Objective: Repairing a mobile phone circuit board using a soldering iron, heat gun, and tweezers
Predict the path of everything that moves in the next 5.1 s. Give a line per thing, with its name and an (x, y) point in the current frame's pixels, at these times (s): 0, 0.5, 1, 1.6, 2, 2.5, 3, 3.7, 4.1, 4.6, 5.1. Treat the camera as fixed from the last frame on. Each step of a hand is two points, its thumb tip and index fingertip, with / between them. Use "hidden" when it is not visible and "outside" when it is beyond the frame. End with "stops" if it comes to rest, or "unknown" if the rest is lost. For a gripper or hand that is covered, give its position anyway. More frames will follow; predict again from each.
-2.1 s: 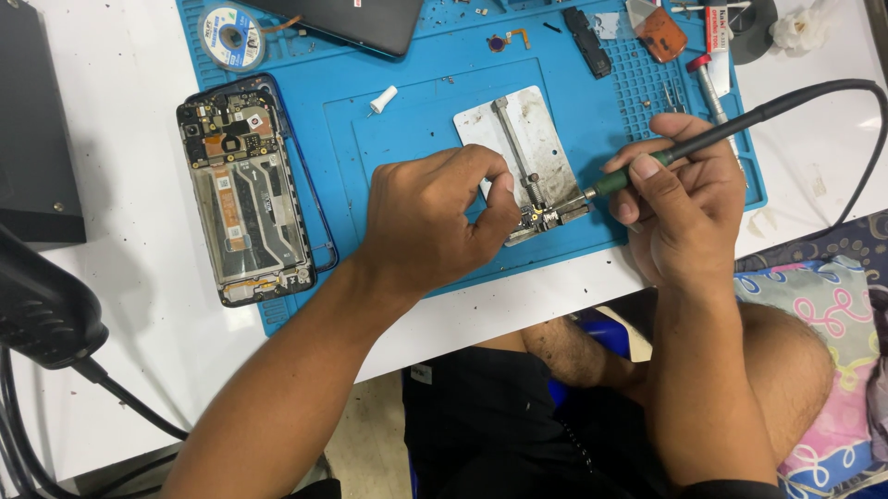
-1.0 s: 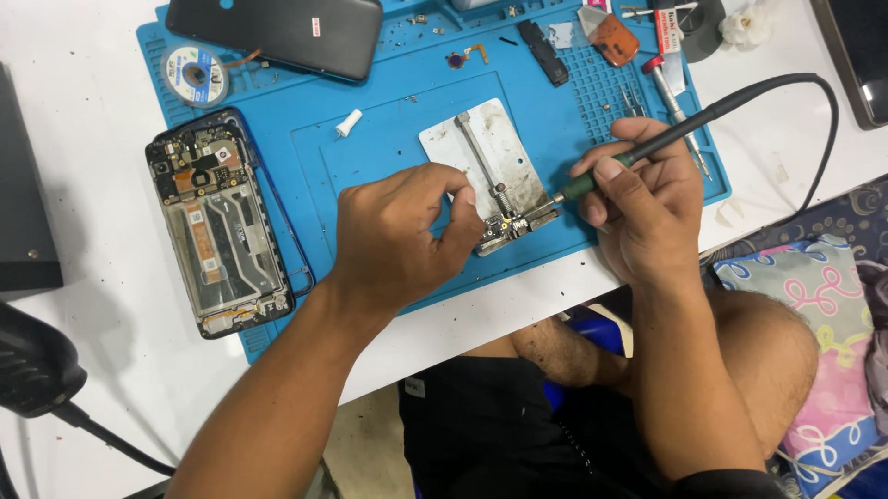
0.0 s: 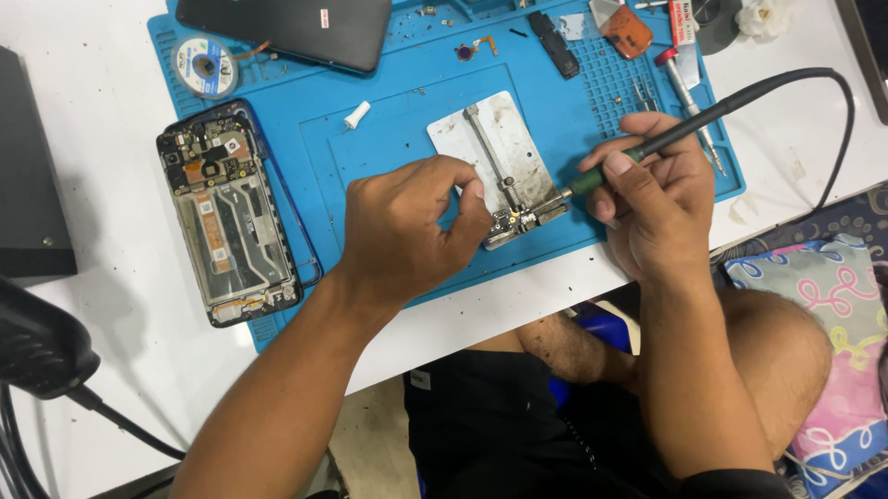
green-handled soldering iron: (640, 151) (639, 152) (652, 152) (663, 153) (659, 155) (660, 156) (652, 157) (642, 156) stops
right hand: (611, 159)/(624, 126) (613, 157)/(626, 125) (621, 155)/(637, 121) (627, 160)/(642, 123) (627, 160)/(642, 124) (628, 161)/(643, 124) (625, 160)/(641, 129) (620, 158)/(634, 134) (617, 159)/(631, 135) (622, 160)/(641, 135) (622, 160)/(640, 137)

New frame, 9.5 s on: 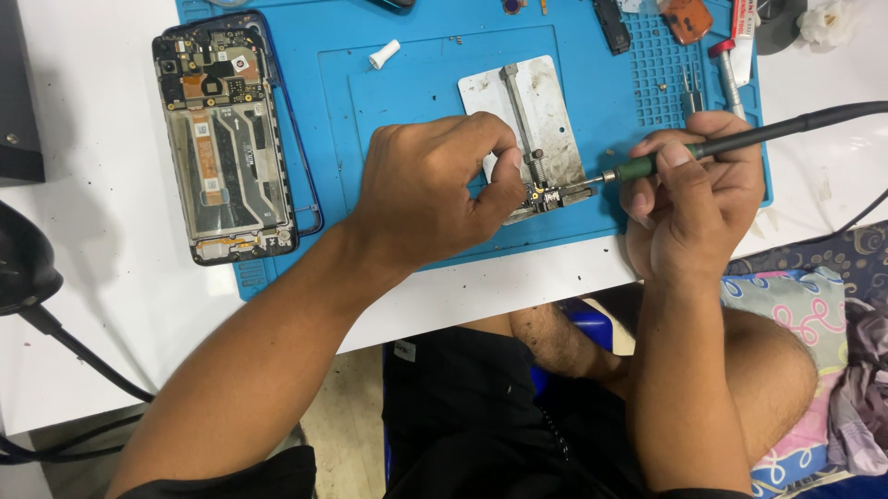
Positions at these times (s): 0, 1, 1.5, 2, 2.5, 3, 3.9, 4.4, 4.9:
green-handled soldering iron: (695, 151) (704, 262) (616, 301) (625, 305) (698, 282) (702, 284) (708, 280) (714, 294) (713, 296)
left hand: (504, 148)/(503, 166) (501, 148)/(497, 166) (501, 147)/(498, 167) (500, 149)/(498, 167) (533, 163)/(547, 150) (551, 152)/(549, 153) (557, 150)/(552, 150) (533, 143)/(531, 149) (531, 124)/(510, 132)
right hand: (673, 148)/(696, 129) (676, 249)/(719, 257) (591, 287)/(631, 303) (603, 289)/(642, 302) (683, 260)/(705, 266) (688, 265)/(707, 268) (694, 264)/(710, 267) (704, 281)/(716, 277) (707, 280)/(713, 276)

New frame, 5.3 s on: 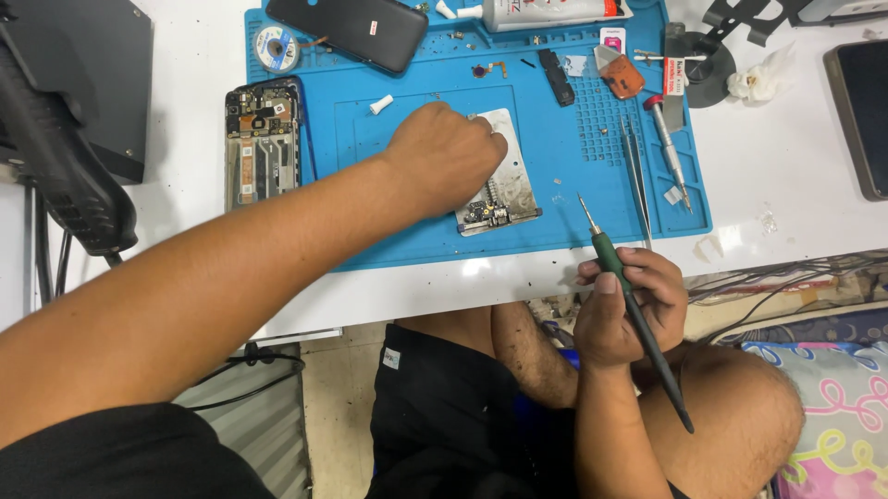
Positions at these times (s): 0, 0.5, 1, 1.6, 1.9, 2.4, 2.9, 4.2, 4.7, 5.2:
green-handled soldering iron: (627, 291) (621, 287) (620, 286) (624, 287) (623, 285) (618, 285) (625, 286) (650, 293) (676, 306) (704, 324)
small circuit board: (486, 215) (486, 215) (486, 215) (486, 215) (486, 215) (486, 215) (486, 215) (473, 223) (444, 206) (455, 186)
left hand: (475, 153)/(474, 158) (474, 169)/(469, 156) (461, 185)/(473, 195) (485, 189)/(497, 198) (477, 198)/(500, 200) (490, 208)/(506, 209) (476, 184)/(494, 186) (467, 230)/(478, 209) (445, 219)/(450, 199) (472, 196)/(464, 184)
right hand: (614, 276)/(630, 278) (611, 277)/(629, 277) (608, 274)/(628, 276) (609, 272)/(627, 276) (611, 269)/(630, 272) (606, 270)/(624, 272) (611, 270)/(632, 272) (640, 275)/(654, 277) (667, 289)/(683, 289) (696, 306)/(711, 303)

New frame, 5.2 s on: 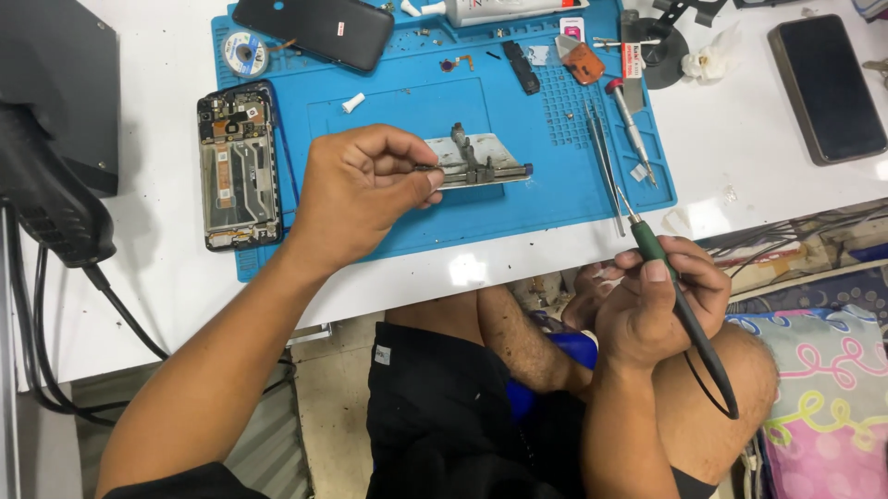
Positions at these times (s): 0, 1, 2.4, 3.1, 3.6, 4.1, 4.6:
green-handled soldering iron: (670, 284) (882, 426) (648, 280) (591, 263) (504, 236) (495, 234) (489, 234)
small circuit board: (427, 169) hidden (445, 161) (437, 168) stops
metal circuit board holder: (469, 162) (702, 117) (693, 125) stops
left hand: (443, 176)/(435, 165) (681, 158)/(707, 163) (435, 171)/(436, 140) (428, 177)/(425, 166) (421, 182)/(403, 184) (427, 183)/(414, 177) (431, 184)/(421, 171)
right hand: (661, 267)/(676, 265) outside (631, 265)/(660, 264) (569, 248)/(594, 240) (482, 220)/(497, 215) (477, 221)/(489, 214) (470, 222)/(480, 211)

